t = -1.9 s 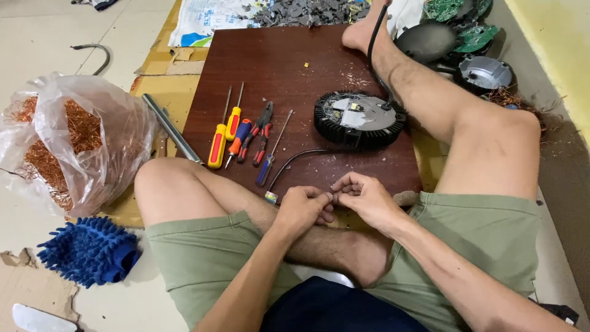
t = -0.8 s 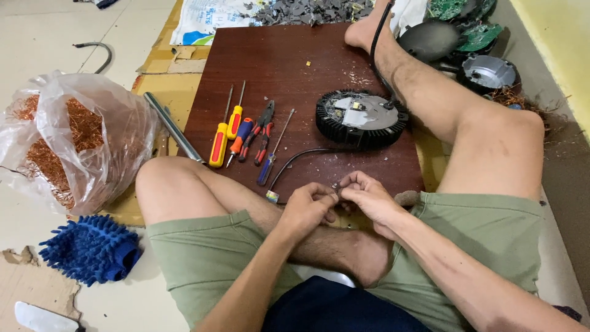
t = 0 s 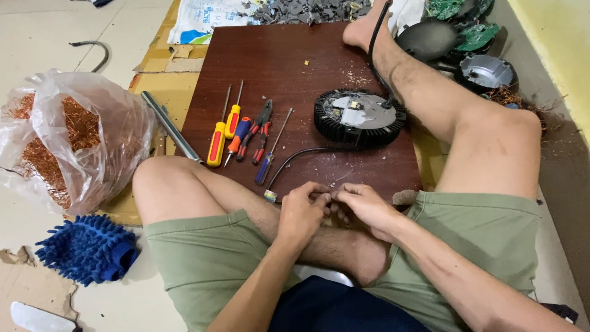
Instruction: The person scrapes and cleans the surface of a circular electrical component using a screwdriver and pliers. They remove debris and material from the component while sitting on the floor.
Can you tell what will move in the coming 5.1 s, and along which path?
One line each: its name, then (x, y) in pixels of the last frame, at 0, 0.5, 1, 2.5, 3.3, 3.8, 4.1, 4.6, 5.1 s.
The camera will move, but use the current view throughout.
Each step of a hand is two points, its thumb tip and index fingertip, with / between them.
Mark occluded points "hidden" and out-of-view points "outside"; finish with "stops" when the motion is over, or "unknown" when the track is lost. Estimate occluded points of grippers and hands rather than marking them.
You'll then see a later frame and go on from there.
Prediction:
left hand: (324, 199)/(327, 193) (324, 194)/(327, 194) (326, 204)/(329, 202) (327, 203)/(326, 199) (327, 202)/(327, 197) (323, 199)/(323, 193) (306, 182)/(307, 183) (322, 190)/(323, 193) (313, 188)/(319, 190)
right hand: (334, 196)/(330, 203) (334, 199)/(334, 204) (334, 208)/(335, 211) (338, 206)/(344, 212) (339, 206)/(345, 209) (338, 201)/(339, 203) (364, 191)/(361, 190) (340, 193)/(333, 195) (530, 98)/(536, 100)

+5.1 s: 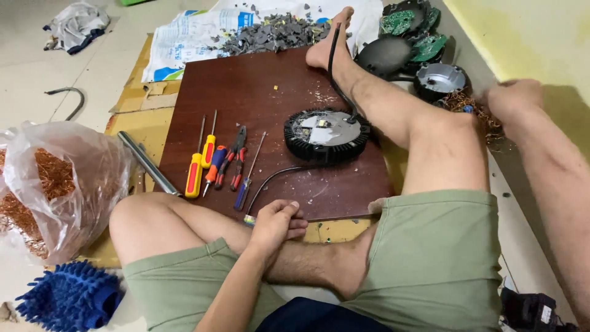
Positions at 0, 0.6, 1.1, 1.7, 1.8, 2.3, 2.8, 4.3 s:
round black finned housing with cables: (327, 135) (332, 131) (321, 139) (358, 130) (353, 133) (351, 142) (345, 143) (342, 144)
blue-handled flathead screwdriver: (249, 174) (253, 163) (244, 163) (314, 177) (312, 178) (302, 181) hidden (301, 179)
left hand: (292, 205)/(299, 206) (247, 182)/(240, 178) (234, 174)/(235, 182) (303, 198)/(308, 200) (309, 195)/(312, 197) (289, 189)/(295, 189) (305, 202)/(305, 205) (291, 189)/(294, 191)
right hand: (484, 99)/(491, 100) (342, 121)/(353, 144) (324, 137)/(353, 136) (368, 136)/(396, 125) (366, 138)/(394, 126) (355, 142)/(383, 128) (362, 147)/(393, 130) (354, 146)/(383, 133)

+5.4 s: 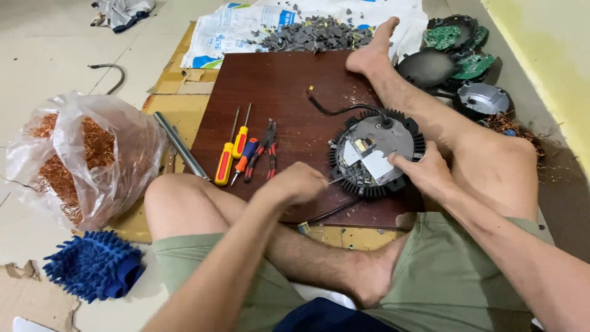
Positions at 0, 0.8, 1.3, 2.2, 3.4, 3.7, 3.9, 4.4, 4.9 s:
round black finned housing with cables: (376, 153) (373, 155) (371, 155) (377, 151) (364, 160) stops
blue-handled flathead screwdriver: (332, 182) (322, 186) (323, 185) (325, 182) (329, 192) (331, 191) (333, 190) (336, 187) (353, 193)
left hand: (322, 185)/(325, 191) (310, 192)/(316, 190) (321, 212)/(322, 206) (312, 192)/(319, 187) (313, 195)/(311, 194) (326, 210)/(327, 208) (322, 202)/(325, 203) (315, 205)/(316, 206) (336, 222)/(341, 228)
right hand: (387, 156)/(415, 146) (382, 157)/(413, 147) (385, 161)/(420, 152) (388, 154)/(424, 145) (379, 165)/(402, 157) (379, 163)/(406, 158) (381, 162)/(408, 157) (381, 165)/(408, 162) (376, 161)/(405, 157)

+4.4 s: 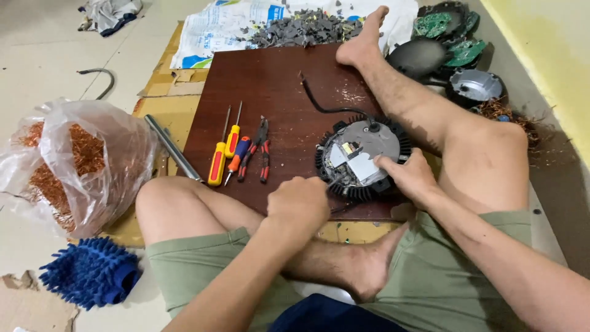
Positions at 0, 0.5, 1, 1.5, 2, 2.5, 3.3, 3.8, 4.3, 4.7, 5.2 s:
round black finned housing with cables: (363, 156) (361, 156) (367, 154) (367, 161) (377, 156) (372, 164) (363, 166) (369, 164) stops
blue-handled flathead screwdriver: (330, 184) (346, 189) (344, 185) (344, 201) (341, 184) (346, 183) (341, 190) (345, 194) (341, 195) (325, 195) (337, 192)
left hand: (309, 203)/(311, 204) (330, 219)/(336, 225) (333, 202)/(342, 209) (332, 220)/(342, 223) (333, 202)/(334, 196) (353, 219)/(347, 211) (335, 224)/(331, 230) (358, 235)/(335, 207) (351, 242)/(331, 204) (313, 215)/(317, 215) (323, 212)/(324, 210)
right hand: (376, 161)/(402, 156) (370, 156)/(399, 151) (385, 128)/(411, 136) (383, 136)/(408, 142) (383, 150)/(420, 154) (385, 155)/(410, 160) (376, 153)/(400, 150) (387, 155)/(415, 147) (380, 150)/(407, 147) (381, 144)/(409, 140) (377, 149)/(413, 144)

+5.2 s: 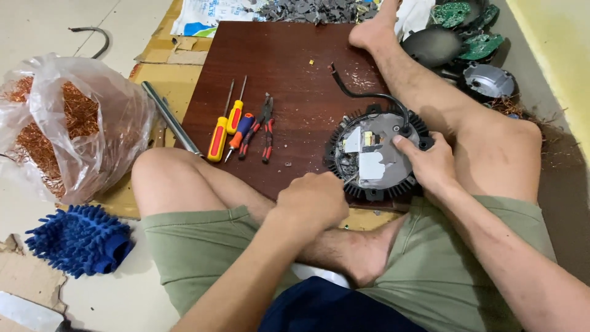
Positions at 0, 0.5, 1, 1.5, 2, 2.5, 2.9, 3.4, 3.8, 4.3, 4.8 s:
round black finned housing with cables: (378, 153) (381, 151) (381, 148) (377, 153) (368, 170) (369, 170) (373, 155) (370, 158) (366, 164) (359, 163) (378, 157)
blue-handled flathead screwdriver: (347, 179) (348, 187) (354, 173) (333, 185) (325, 194) (338, 193) (351, 177) (336, 175) (334, 178) (339, 189) (348, 181)
left hand: (331, 198)/(331, 196) (335, 216)/(340, 201) (354, 212)/(348, 184) (315, 206)/(329, 195) (306, 209)/(323, 200) (314, 227)/(318, 209) (359, 216)/(343, 204) (320, 191)/(321, 193) (312, 188)/(317, 189) (356, 231)/(345, 236) (343, 217)/(339, 192)
right hand: (389, 139)/(424, 137) (385, 129)/(421, 133) (383, 132)/(416, 133) (396, 137)/(395, 143) (377, 149)/(392, 154) (387, 151)/(387, 156) (394, 141)/(407, 139) (386, 141)/(402, 146) (375, 142)/(401, 148) (378, 147)/(400, 138) (402, 148)/(433, 132)

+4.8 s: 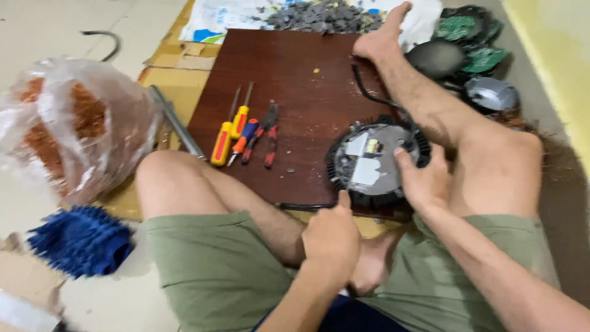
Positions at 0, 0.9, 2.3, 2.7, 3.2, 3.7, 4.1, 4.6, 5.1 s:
round black finned housing with cables: (378, 162) (368, 166) (380, 150) (363, 77) (350, 72) (384, 123) (385, 155) (378, 160) (380, 152)
blue-handled flathead screwdriver: (348, 186) (312, 187) (311, 183) (299, 191) (298, 191) (308, 196) (323, 187) (340, 193) (347, 188)
left hand: (343, 222)/(339, 196) (299, 192)/(310, 189) (302, 196)/(304, 189) (289, 202)/(298, 192) (290, 202)/(297, 193) (306, 211)/(309, 193) (312, 202)/(321, 193) (330, 208)/(336, 201) (338, 218)/(340, 207)
right hand: (401, 154)/(432, 139) (382, 147)/(405, 130) (394, 143)/(399, 150) (368, 91)/(384, 62) (361, 85)/(371, 57) (385, 118)/(408, 113) (409, 149)/(404, 153) (388, 145)/(405, 154) (404, 148)/(410, 155)

